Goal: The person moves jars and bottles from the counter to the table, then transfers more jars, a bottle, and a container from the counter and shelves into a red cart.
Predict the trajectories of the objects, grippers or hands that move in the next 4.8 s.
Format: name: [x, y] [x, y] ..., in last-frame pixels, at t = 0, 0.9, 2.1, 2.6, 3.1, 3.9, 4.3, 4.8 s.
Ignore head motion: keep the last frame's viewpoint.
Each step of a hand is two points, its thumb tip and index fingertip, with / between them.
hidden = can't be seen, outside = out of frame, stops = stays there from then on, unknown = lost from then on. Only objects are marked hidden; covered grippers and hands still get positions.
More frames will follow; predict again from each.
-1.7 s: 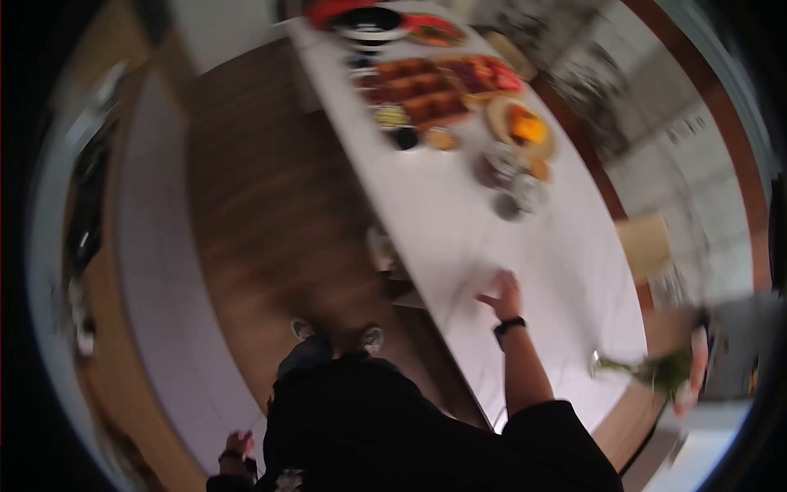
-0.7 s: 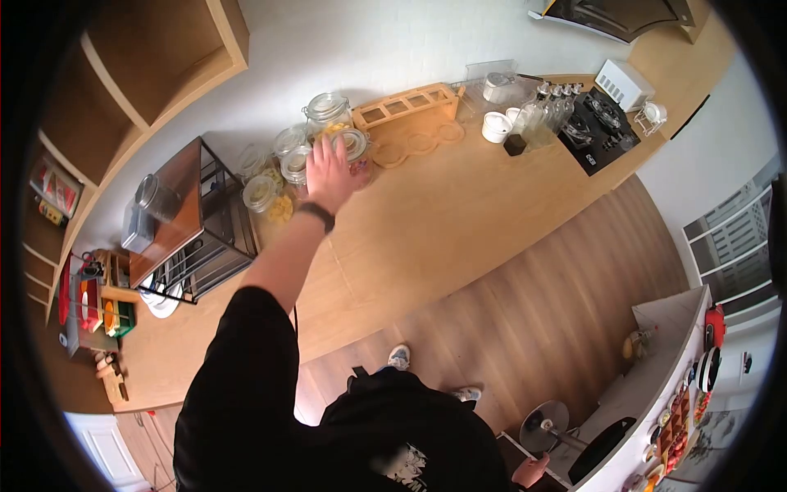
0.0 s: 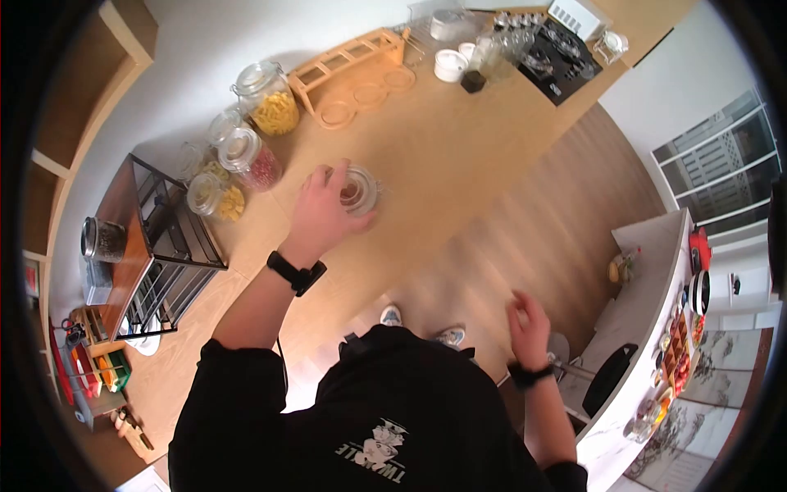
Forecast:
glass jar of red dates: [353, 194] [353, 208] [354, 214] [452, 263] [601, 433] [604, 467] [621, 452] [623, 450]
glass jar of red beans: [251, 160] [251, 160] [276, 181] [267, 179] [392, 220] [607, 371] [630, 381] [647, 406]
left hand: [368, 216]/[343, 160] [366, 243]/[338, 208] [286, 181]/[257, 147] [270, 169]/[256, 134] [422, 234]/[425, 200] [618, 395]/[649, 375] [638, 401]/[663, 385] [651, 416]/[669, 413]
right hand: [513, 308]/[515, 294] [372, 224]/[401, 204] [352, 241]/[345, 190] [438, 289]/[456, 240] [598, 444]/[620, 446] [608, 467]/[618, 471] [626, 452]/[634, 457] [628, 449]/[636, 456]

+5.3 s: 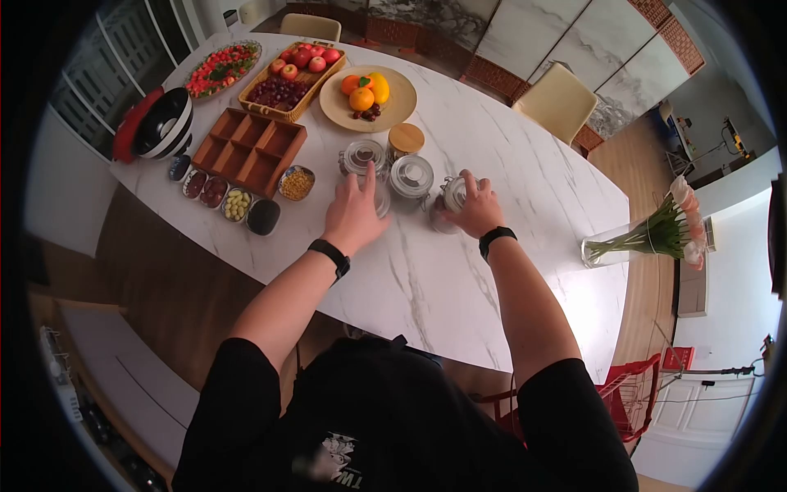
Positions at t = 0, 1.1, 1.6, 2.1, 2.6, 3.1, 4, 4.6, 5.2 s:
small glass jar of yellow pieces: outside outside outside outside outside outside outside outside [484, 465]
left hand: [387, 219]/[369, 162] [343, 471]/[347, 479] outside outside outside outside outside outside [415, 475]/[373, 455]
right hand: [446, 215]/[464, 174] [442, 262]/[452, 231] [457, 353]/[451, 335] [448, 339]/[441, 328] [460, 438]/[456, 428] [481, 458]/[478, 448] outside outside [478, 479]/[484, 463]

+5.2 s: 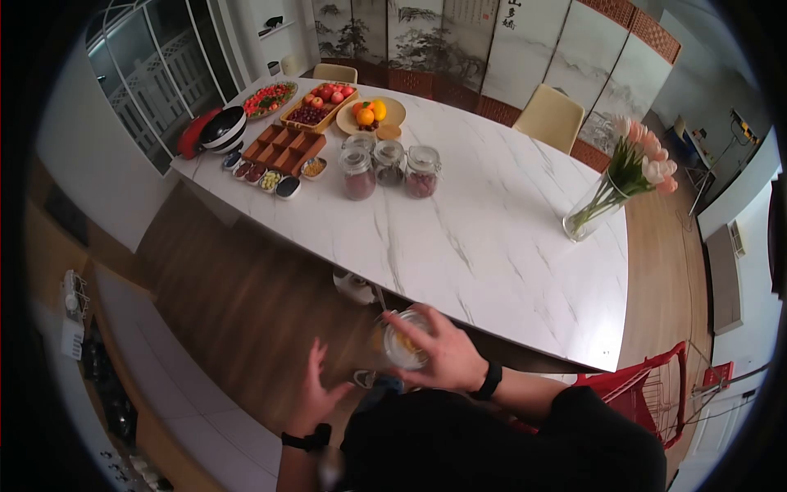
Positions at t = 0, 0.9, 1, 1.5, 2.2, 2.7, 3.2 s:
small glass jar of yellow pieces: [403, 339] [459, 144] [448, 142] [423, 140] stops
left hand: [352, 386]/[315, 344] [330, 437]/[328, 444] [334, 441]/[334, 450] [354, 454]/[357, 462] [370, 459]/[373, 464] [378, 461]/[381, 465] [397, 486]/[398, 486]
right hand: [401, 369]/[392, 313] [449, 143]/[465, 118] [438, 141]/[454, 116] [417, 148]/[431, 125] [414, 148]/[430, 126] [411, 152]/[422, 127] [445, 113]/[442, 109]

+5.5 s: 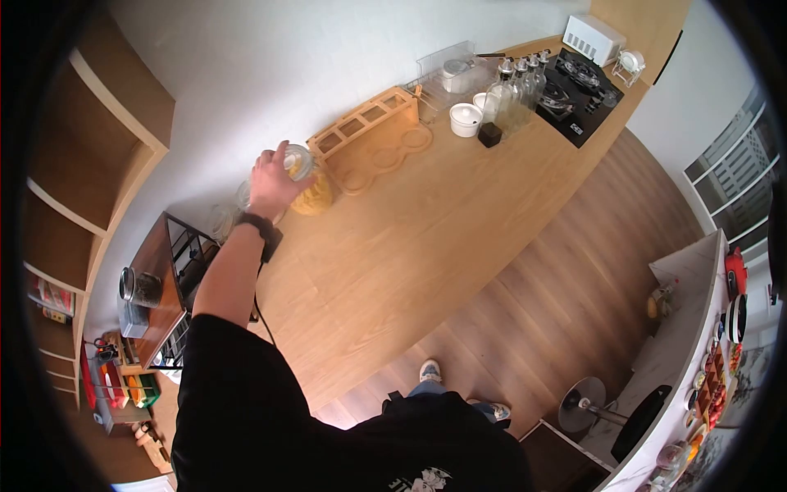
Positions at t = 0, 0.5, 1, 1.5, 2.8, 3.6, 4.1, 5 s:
large glass jar of yellow pasta: [306, 182] [371, 271] [380, 276] [372, 284] [584, 489] outside outside outside
glass jar of oats: hidden [254, 208] [254, 208] [254, 208] hidden [631, 467] [653, 486] [654, 479]
left hand: [310, 180]/[283, 143] [384, 302]/[355, 243] [389, 307]/[357, 251] [302, 290]/[263, 262] [406, 292]/[378, 243] [624, 478]/[652, 465] outside/[665, 490] [649, 487]/[665, 483]
right hand: outside/[540, 491] [565, 431]/[569, 425] [398, 350]/[386, 298] [360, 317]/[344, 270] outside outside unknown

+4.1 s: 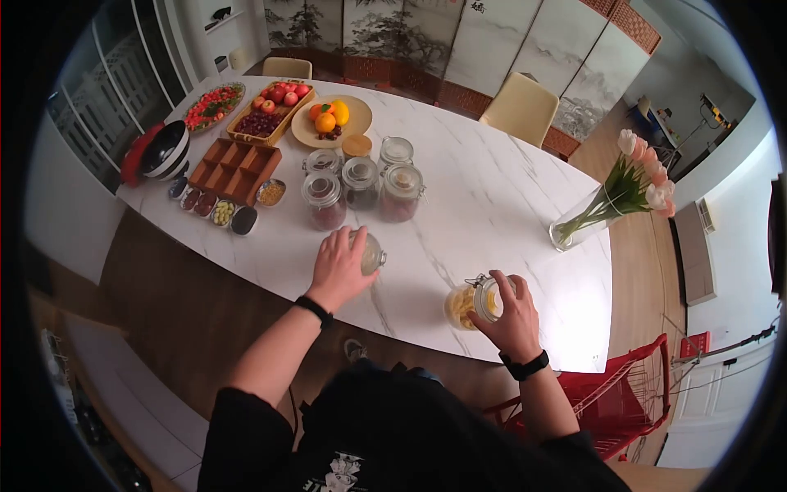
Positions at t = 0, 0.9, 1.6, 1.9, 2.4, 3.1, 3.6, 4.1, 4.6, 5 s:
large glass jar of yellow pasta: [475, 303] [413, 231] stops
glass jar of oats: [365, 253] [365, 215] stops
left hand: [375, 270]/[365, 229] [378, 228]/[367, 190] [375, 222]/[359, 186] [307, 293]/[304, 282] [331, 472]/[334, 473] outside outside unknown
right hand: [474, 316]/[493, 275] [401, 230]/[419, 193] [399, 238]/[407, 185] [403, 239]/[411, 185] [409, 342]/[399, 317] [420, 330]/[401, 312] [416, 346]/[405, 321] unknown

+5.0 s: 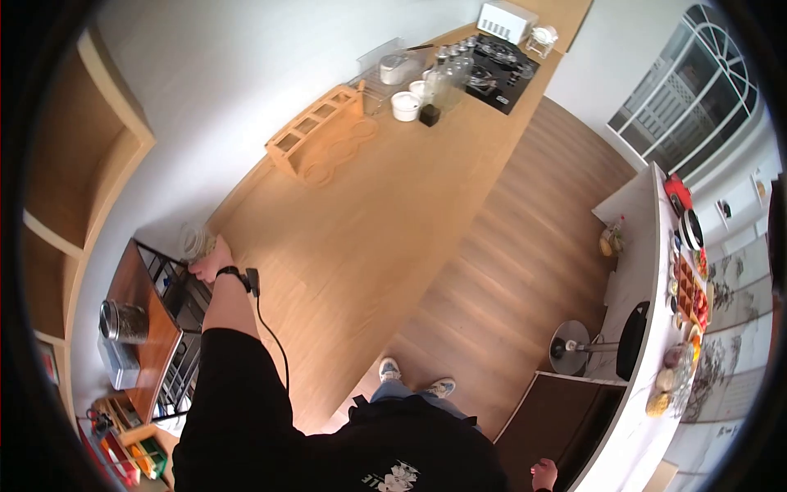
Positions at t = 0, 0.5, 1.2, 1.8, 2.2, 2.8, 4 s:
glass jar of pale green nuts: [199, 244] [238, 240] [602, 362] [660, 347] [671, 334] stops
left hand: [218, 235]/[192, 268] [263, 244]/[232, 255] [605, 388]/[609, 367] [662, 365]/[668, 338] [674, 349]/[680, 325] [665, 340]/[670, 320] [585, 345]/[580, 345]
right hand: [536, 465]/[539, 460] [538, 470]/[543, 465] [592, 472]/[602, 474] [593, 472]/[604, 473] [592, 472]/[599, 474] [591, 472]/[598, 475] [594, 465]/[593, 476]

